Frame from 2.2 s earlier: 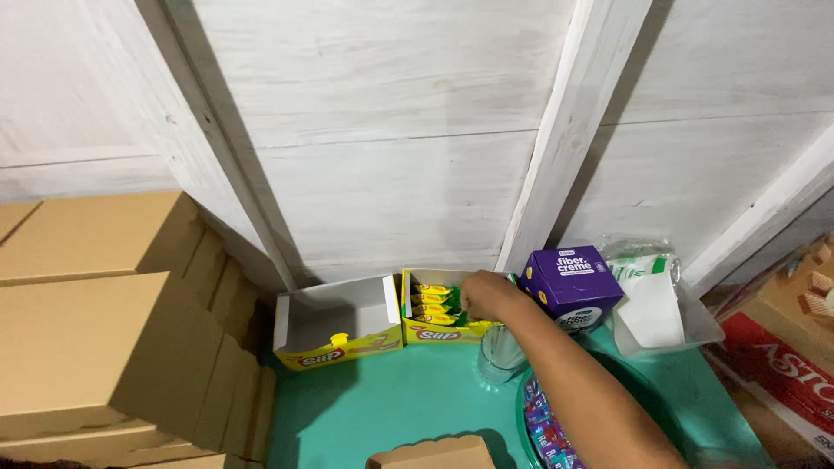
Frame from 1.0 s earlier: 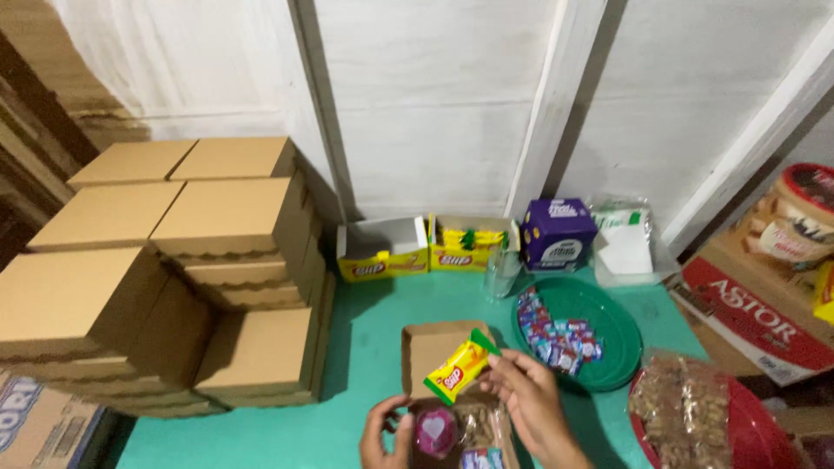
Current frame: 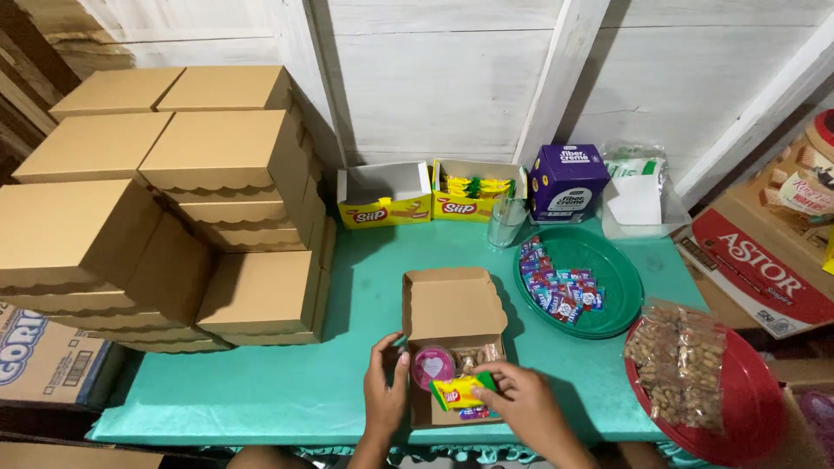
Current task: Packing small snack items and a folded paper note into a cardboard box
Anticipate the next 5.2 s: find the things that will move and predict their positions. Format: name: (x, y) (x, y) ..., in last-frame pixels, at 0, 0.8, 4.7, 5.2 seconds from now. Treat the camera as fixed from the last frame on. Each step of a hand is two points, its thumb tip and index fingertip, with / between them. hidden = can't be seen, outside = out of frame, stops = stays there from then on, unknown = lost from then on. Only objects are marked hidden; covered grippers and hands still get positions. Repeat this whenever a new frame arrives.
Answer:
yellow Siip snack packet: (463, 391) (445, 404) hidden hidden
white paper napkin: (636, 199) (636, 199) (648, 198) (656, 180)
right hand: (478, 396)/(474, 371) (452, 404)/(458, 399) (649, 191)/(644, 185) (668, 167)/(674, 157)

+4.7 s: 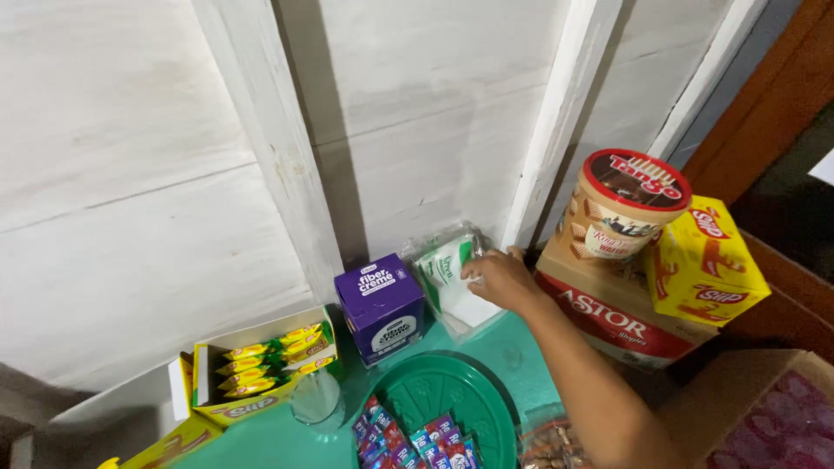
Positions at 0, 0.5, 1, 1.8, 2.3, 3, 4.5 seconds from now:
white paper napkin: (472, 300) (456, 321) outside outside outside outside outside
right hand: (470, 288)/(463, 281) (463, 301)/(467, 275) outside outside outside outside outside

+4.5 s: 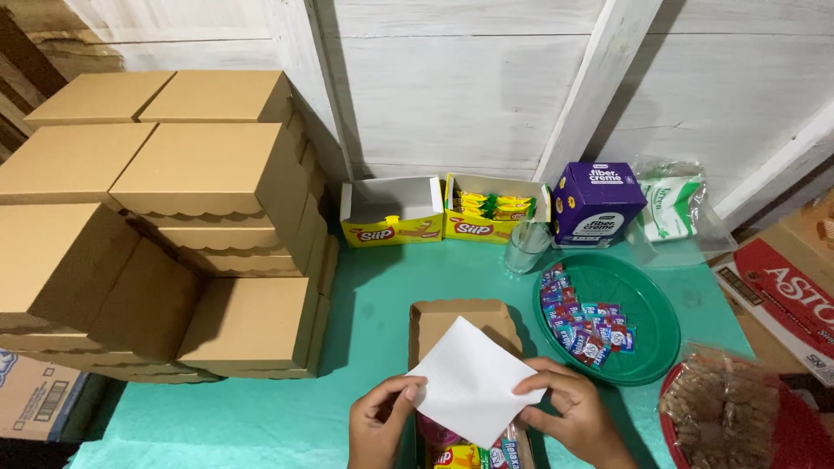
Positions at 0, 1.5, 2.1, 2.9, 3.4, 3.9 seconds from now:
left hand: (413, 386)/(424, 383) (458, 412)/(457, 381) (465, 381)/(458, 384) (445, 367)/(458, 371) (447, 372)/(455, 366) (442, 372)/(451, 367)
right hand: (520, 411)/(516, 392) (521, 410)/(516, 380) (499, 389)/(501, 365) (473, 383)/(472, 371) (496, 375)/(487, 369) (511, 366)/(507, 360)

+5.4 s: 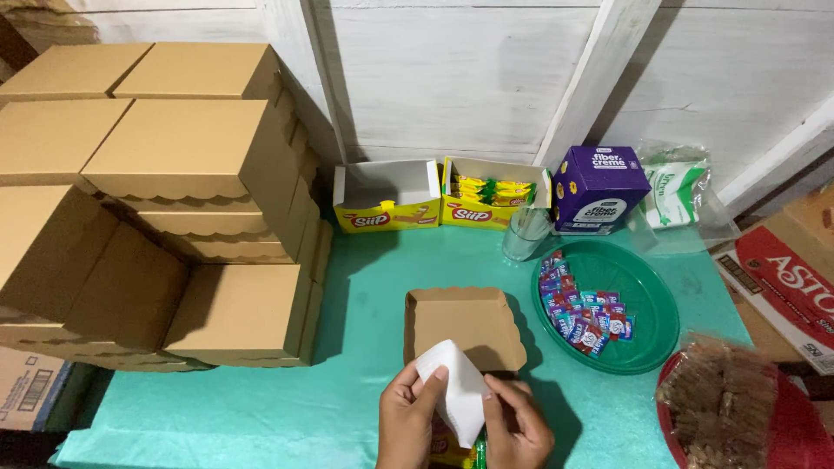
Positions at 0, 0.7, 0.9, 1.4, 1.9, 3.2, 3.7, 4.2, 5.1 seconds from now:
left hand: (443, 371)/(450, 357) (445, 372)/(430, 344) (435, 369)/(418, 341) (432, 369)/(417, 343) (436, 373)/(428, 352) (453, 373)/(451, 364) (457, 371)/(447, 360) (466, 389)/(449, 356) (445, 373)/(435, 349)
right hand: (489, 393)/(489, 379) (481, 394)/(468, 380) (474, 389)/(475, 372) (481, 387)/(468, 378) (475, 420)/(466, 397) (474, 400)/(470, 403) (470, 402)/(465, 402) (479, 385)/(472, 381) (485, 374)/(478, 375)

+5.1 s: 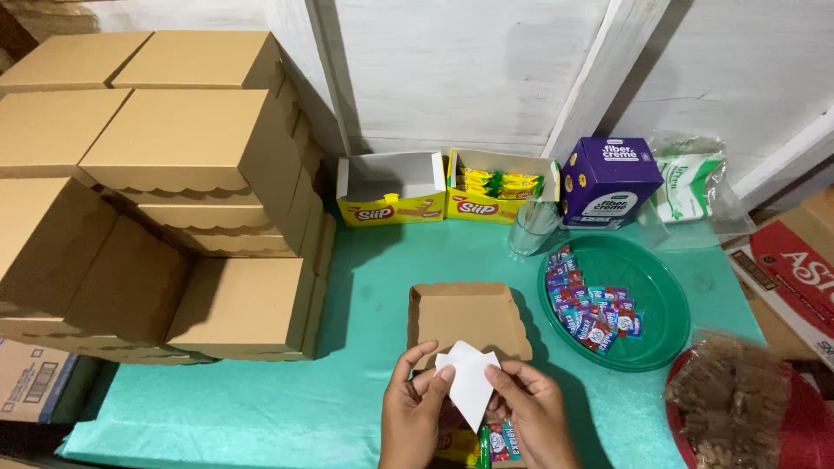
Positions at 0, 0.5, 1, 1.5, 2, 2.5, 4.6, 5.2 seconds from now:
brown cardboard box with scalloped lid: (469, 337) (469, 337) (469, 337) (469, 337) (469, 337) (469, 337) (485, 427) (485, 430)
left hand: (449, 369)/(439, 345) (456, 375)/(443, 348) (408, 353)/(404, 329) (408, 354)/(405, 332) (409, 355)/(406, 332) (405, 355)/(404, 334) (417, 456)/(405, 438) (424, 443)/(406, 443)
right hand: (489, 370)/(482, 371) (492, 378)/(490, 376) (491, 401)/(493, 378) (468, 396)/(473, 374) (473, 399)/(474, 368) (482, 388)/(490, 370) (527, 459)/(535, 425) (527, 446)/(548, 423)

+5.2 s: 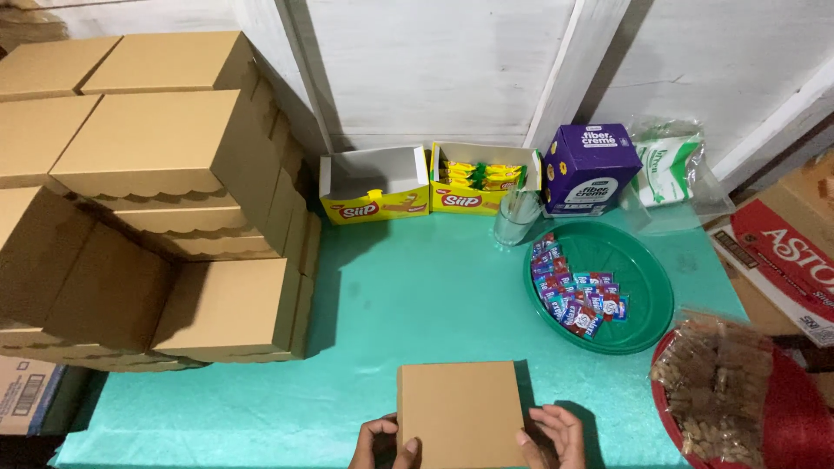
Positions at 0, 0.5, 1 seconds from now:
brown cardboard box with scalloped lid: (461, 417) (467, 412) (478, 398)
left hand: (414, 435)/(397, 436) (421, 430)/(406, 430) (414, 404)/(412, 397)
right hand: (516, 433)/(537, 410) (521, 425)/(523, 419) (528, 421)/(540, 390)

